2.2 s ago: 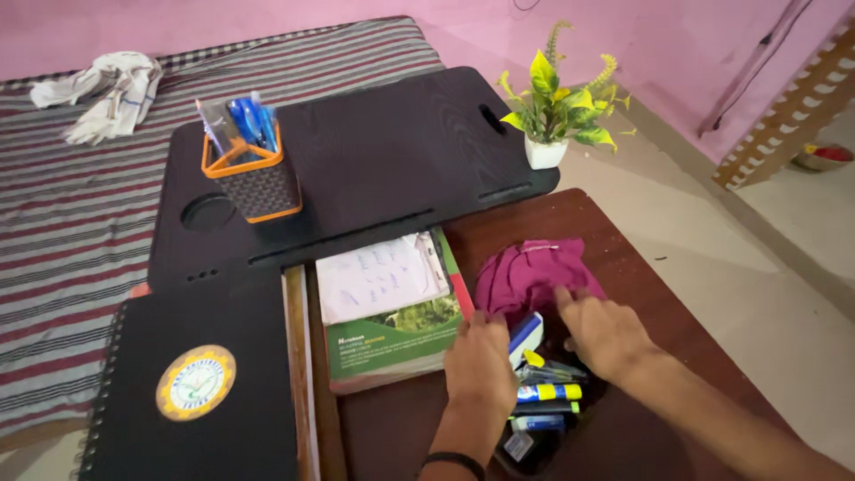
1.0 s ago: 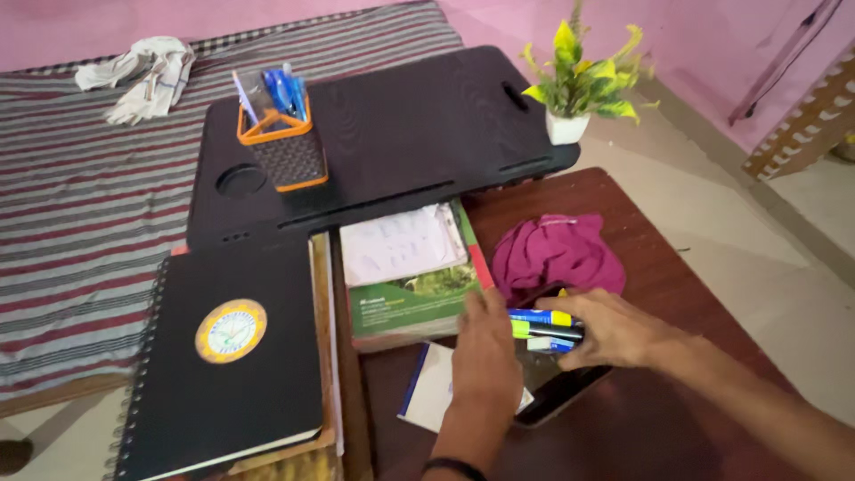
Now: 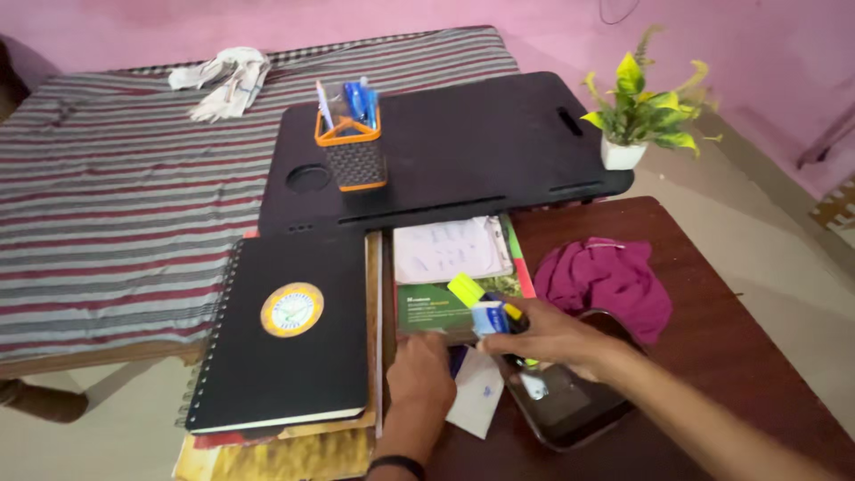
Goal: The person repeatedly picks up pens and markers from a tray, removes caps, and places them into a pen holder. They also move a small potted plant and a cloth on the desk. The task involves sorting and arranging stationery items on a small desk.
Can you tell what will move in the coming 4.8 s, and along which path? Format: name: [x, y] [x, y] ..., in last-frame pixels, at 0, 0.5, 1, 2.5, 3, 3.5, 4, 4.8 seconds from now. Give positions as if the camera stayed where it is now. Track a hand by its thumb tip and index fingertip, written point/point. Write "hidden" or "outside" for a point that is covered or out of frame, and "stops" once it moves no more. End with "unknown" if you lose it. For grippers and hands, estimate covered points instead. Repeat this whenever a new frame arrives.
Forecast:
brown plastic tray: [574, 382] [574, 382] [574, 382] [611, 368] [582, 372] [587, 363] [634, 358] [634, 358]
small white notepad with blue spine: [476, 390] [478, 378] [425, 333] [651, 359] [632, 364] stops
black highlighter with neon cap: [484, 305] [469, 316] hidden [478, 372] [478, 372] [478, 372] [560, 312] [625, 309]
blue glue stick with yellow cap: [505, 309] [490, 322] [463, 356] [479, 363] stops
white and yellow stapler: [532, 381] [510, 392] [520, 417] [514, 366] stops
small eraser in blue and white sleeve: [490, 318] [476, 326] [422, 399] stops
left hand: [444, 364]/[440, 344] [488, 420]/[442, 358] [448, 372]/[385, 324] [621, 409]/[601, 345] [499, 353]/[506, 344] [443, 370]/[456, 347] [514, 328]/[516, 304] [596, 337]/[593, 308]
right hand: [480, 344]/[490, 301] [467, 349]/[476, 330] [470, 400]/[479, 355] [683, 359]/[665, 342] [643, 353]/[623, 336] [532, 340]/[524, 317] [554, 342]/[535, 299] [637, 338]/[620, 301]

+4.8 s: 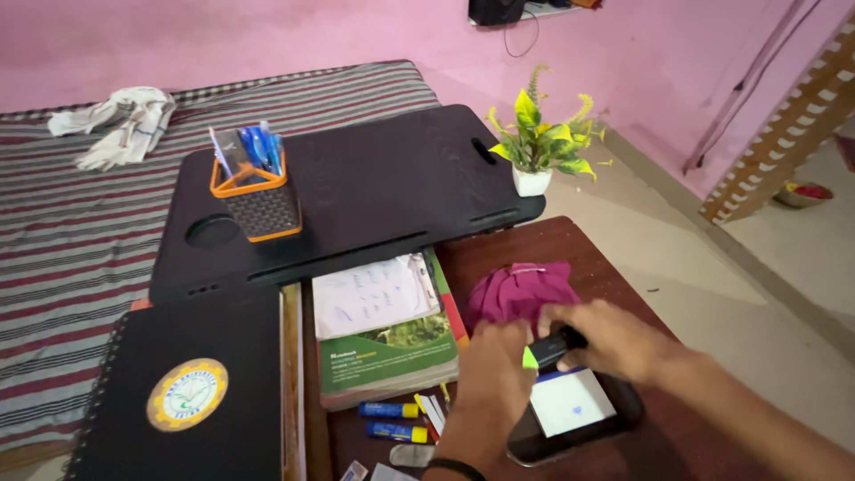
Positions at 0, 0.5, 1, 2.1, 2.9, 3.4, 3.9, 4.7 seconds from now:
brown plastic tray: [568, 398] [568, 398] [527, 416] [533, 431] stops
black highlighter with neon cap: [548, 351] [522, 372] [497, 392] [502, 409] [500, 419] [499, 426] stops
white and yellow stapler: [433, 413] [433, 413] [433, 413] [431, 436] [549, 403] [558, 414] outside outside
small flat grey box: [393, 474] [393, 474] [393, 474] [393, 474] [393, 474] [393, 474] [426, 448] [477, 407]
left hand: [528, 372]/[522, 343] [525, 382]/[530, 356] [428, 370]/[438, 366] [416, 423]/[428, 383] [552, 411]/[530, 382] [549, 433]/[533, 394] [429, 433]/[420, 418] [481, 434]/[455, 403]
right hand: [566, 369]/[546, 333] [579, 374]/[561, 336] [537, 389]/[500, 330] [538, 400]/[509, 356] [581, 398]/[553, 370] [591, 408]/[558, 355] [528, 415]/[502, 370] [479, 389]/[469, 377]

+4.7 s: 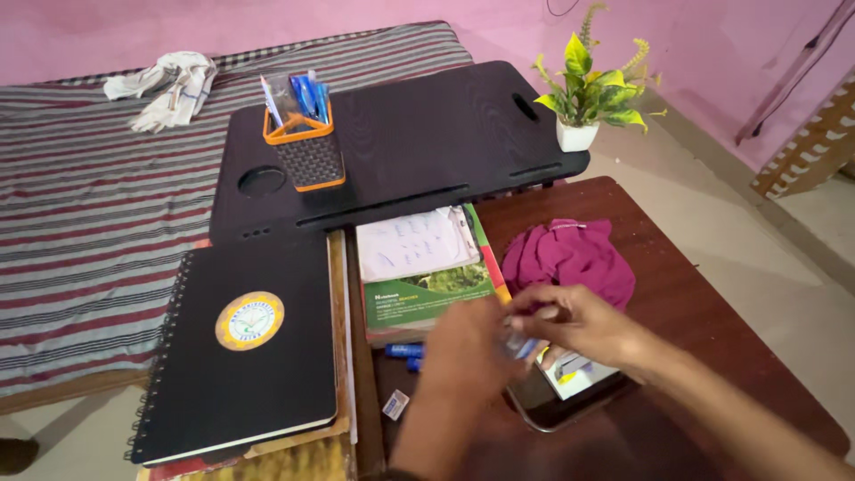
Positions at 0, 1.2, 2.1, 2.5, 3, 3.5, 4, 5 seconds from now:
small eraser in blue and white sleeve: [395, 404] [395, 404] [395, 404] [395, 404] [434, 386] [477, 366] [525, 344] [532, 384]
small flat grey box: [518, 341] [507, 362] [509, 367] stops
grey oval eraser: hidden [452, 384] [562, 350] [540, 360] [523, 365] hidden hidden hidden
left hand: [519, 371]/[494, 341] [434, 381]/[436, 370] [512, 358]/[507, 334] [486, 366]/[478, 342] [393, 378]/[397, 358] [404, 391]/[409, 378] [535, 344]/[515, 337] [507, 366]/[508, 355]
right hand: [518, 328]/[508, 318] [541, 378]/[520, 363] [555, 350]/[569, 335] [536, 370]/[546, 365] [529, 380]/[530, 368] [531, 385]/[508, 348] [534, 348]/[527, 342] [557, 375]/[537, 365]

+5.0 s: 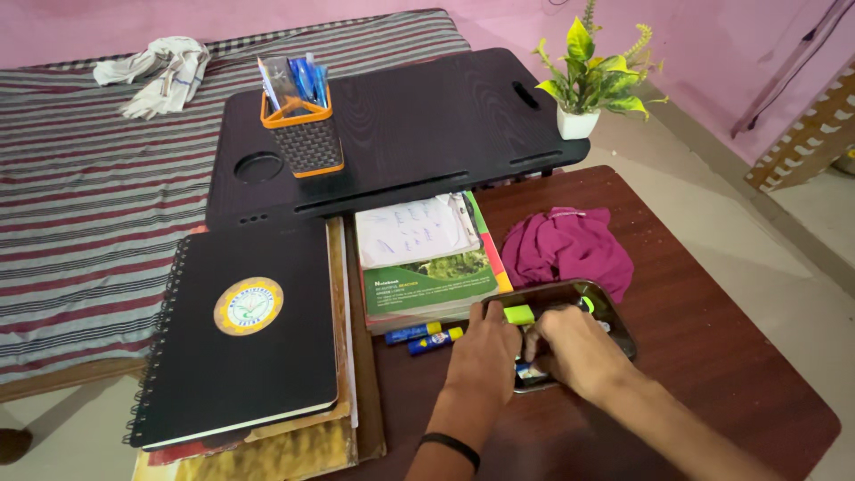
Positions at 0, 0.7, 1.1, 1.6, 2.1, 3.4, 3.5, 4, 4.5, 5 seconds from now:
blue glue stick with yellow cap: [413, 333] [413, 333] [413, 333] [379, 341] [389, 334] [512, 330] [540, 331] [603, 346] [614, 344] [592, 361]
blue glue stick with yellow cap: [436, 341] [436, 341] [436, 341] [434, 341] [435, 357] [591, 357] [591, 357] [591, 364] [593, 363] [570, 369]
left hand: [503, 354]/[503, 343] [498, 358]/[508, 334] [418, 373]/[405, 358] [426, 357]/[426, 344] [425, 357]/[428, 337] [516, 336]/[519, 317] [533, 335]/[525, 315] [567, 358]/[565, 340] [559, 348]/[563, 348] [497, 332]/[489, 311]
right hand: [552, 363]/[532, 353] [540, 349]/[540, 343] [507, 337]/[507, 335] [477, 359]/[463, 357] [470, 353]/[461, 346] [617, 344]/[598, 339] [616, 348]/[604, 340] [613, 359]/[609, 334] [610, 354]/[602, 334] [588, 358]/[590, 336]

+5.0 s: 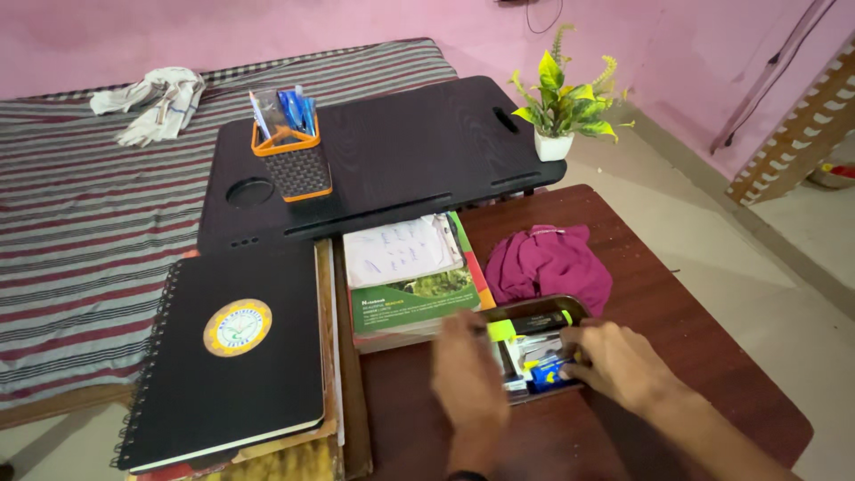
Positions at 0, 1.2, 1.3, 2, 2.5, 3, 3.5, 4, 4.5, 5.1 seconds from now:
brown plastic tray: [534, 350] [533, 358] [533, 356] [539, 360] [546, 310] outside [373, 56] [380, 147] [359, 145] [317, 140]
blue glue stick with yellow cap: [548, 367] [544, 381] [544, 381] [578, 332] [578, 332] [578, 332] [578, 332] [578, 332] [578, 332] hidden
blue glue stick with yellow cap: [550, 381] [553, 389] [553, 387] [333, 67] [333, 67] [333, 67] [333, 67] [333, 67] [333, 67] hidden
short red pen: hidden hidden hidden [512, 366] [463, 235] [405, 76] [405, 76] [405, 76] [405, 76] hidden
left hand: [481, 346]/[472, 327] [466, 390]/[460, 376] [459, 382]/[453, 374] [504, 361]/[497, 362] [502, 274]/[471, 251] outside [321, 50]/[291, 45] [315, 154]/[292, 87] [317, 154]/[299, 96] [373, 115]/[347, 23]
right hand: [569, 371]/[571, 349] [566, 380]/[566, 349] [567, 380]/[569, 351] [593, 348]/[603, 312] [591, 290]/[584, 273] outside [428, 69]/[430, 48] [425, 152]/[425, 133] [399, 154]/[400, 135] [528, 127]/[517, 71]

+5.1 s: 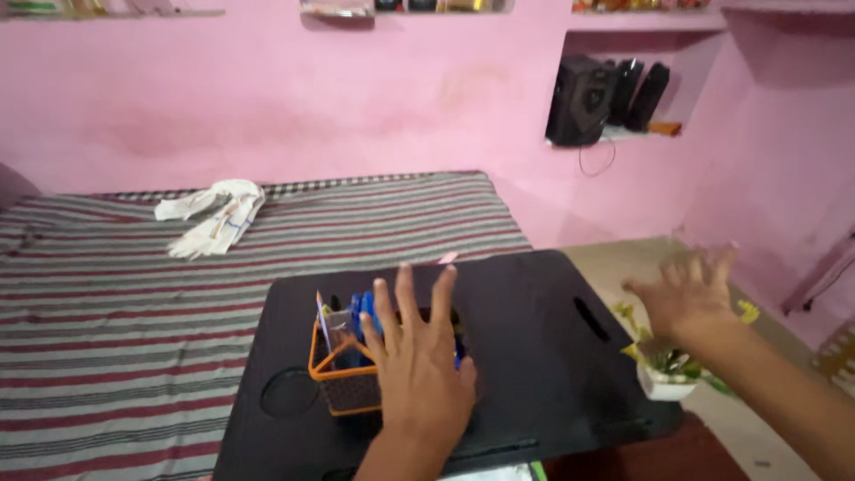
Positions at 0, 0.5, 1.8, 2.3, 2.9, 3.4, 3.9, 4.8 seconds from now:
brown plastic tray: [461, 350] [461, 350] [461, 350] [461, 350] [461, 350] [461, 350] [461, 350] [442, 357]
small plant in white pot: [668, 361] [652, 368] outside hidden hidden hidden [551, 317] [499, 334]
left hand: [465, 365]/[449, 259] [532, 417]/[485, 317] outside unknown
right hand: [646, 359]/[624, 280] [671, 339]/[648, 316] outside outside unknown

